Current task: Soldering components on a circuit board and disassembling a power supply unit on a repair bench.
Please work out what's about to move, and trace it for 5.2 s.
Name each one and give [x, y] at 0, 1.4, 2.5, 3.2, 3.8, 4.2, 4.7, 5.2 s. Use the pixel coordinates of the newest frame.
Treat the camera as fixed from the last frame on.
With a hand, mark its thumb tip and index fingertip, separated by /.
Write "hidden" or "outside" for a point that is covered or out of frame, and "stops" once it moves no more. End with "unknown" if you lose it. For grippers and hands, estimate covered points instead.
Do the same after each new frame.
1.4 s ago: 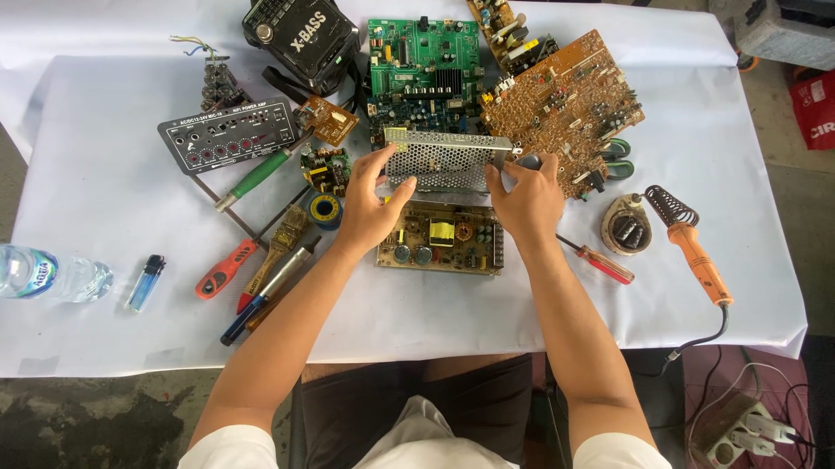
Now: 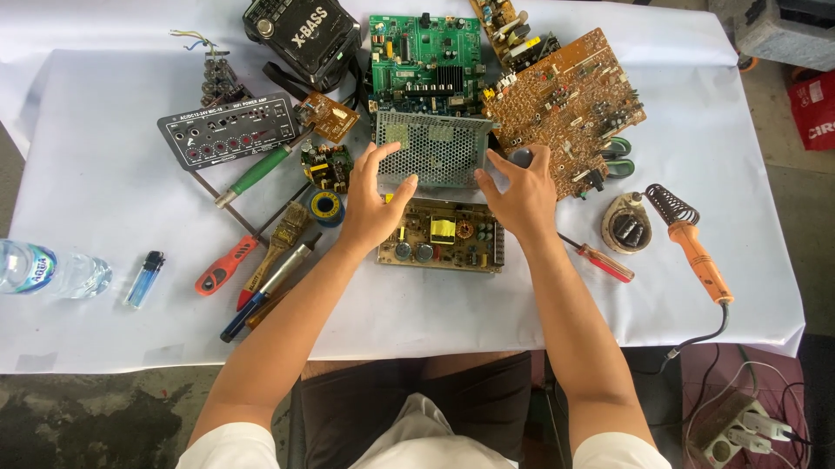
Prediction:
orange-handled screwdriver: [266, 307] hidden hidden [311, 270] [339, 312] [336, 315] [330, 255] [318, 272]
left hand: [418, 179]/[400, 146] [415, 204]/[418, 205] [363, 225]/[351, 206] [305, 288]/[304, 278] [331, 330]/[368, 270] [332, 347]/[368, 294] [319, 290]/[335, 260] [315, 285]/[321, 285]
right hand: [478, 173]/[491, 157] [521, 145]/[540, 124] [514, 156]/[531, 147] [509, 158]/[525, 150] stops

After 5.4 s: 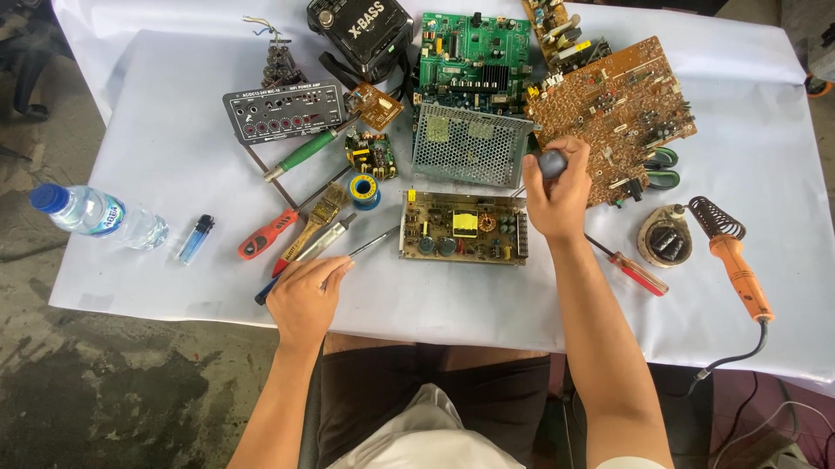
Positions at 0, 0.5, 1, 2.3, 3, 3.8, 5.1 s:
gray-handled screwdriver: [548, 167] [515, 180] [514, 180] [515, 183] [512, 185] [509, 185] [469, 192]
orange-handled screwdriver: [348, 255] [339, 264] [295, 283] stops
wooden brush with red tip: [312, 225] [312, 225] [312, 225] [309, 223] [320, 182] [456, 178] [422, 170]
left hand: [347, 262]/[348, 262] [345, 257]/[339, 254] [258, 263]/[232, 254] [276, 258]/[269, 258] [320, 176]/[321, 168] [460, 182]/[458, 180] [433, 174]/[435, 156]
right hand: [533, 156]/[550, 148] [494, 178]/[509, 162] [494, 178]/[507, 161] [494, 179]/[506, 160] [490, 181]/[504, 161] [485, 182]/[499, 158] [460, 203]/[468, 177]

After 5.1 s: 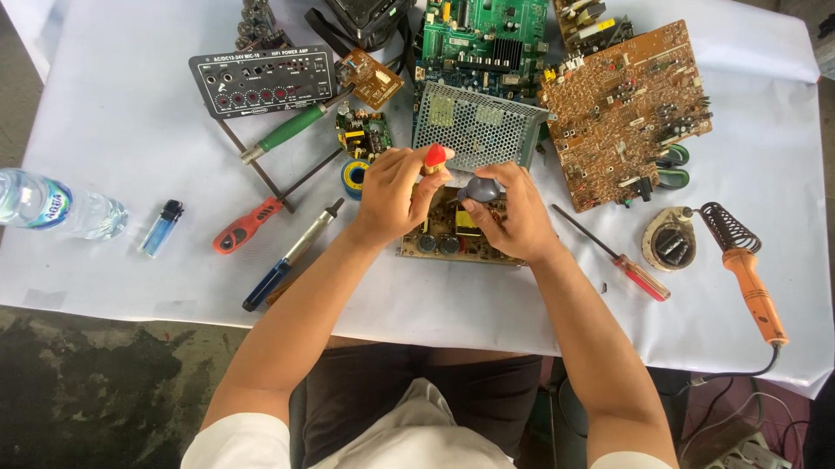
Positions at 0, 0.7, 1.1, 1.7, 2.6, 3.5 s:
wooden brush with red tip: [432, 167] [414, 166] [425, 164] [443, 170] [444, 162] [402, 160]
left hand: [446, 173]/[448, 152] [427, 165]/[432, 149] [439, 164]/[447, 143] [456, 177]/[458, 158] [457, 172]/[454, 149] [412, 162]/[402, 138]
right hand: [468, 201]/[480, 174] [467, 202]/[476, 174] [474, 202]/[482, 172] [480, 197]/[490, 169] [480, 195]/[502, 172] [462, 204]/[481, 181]

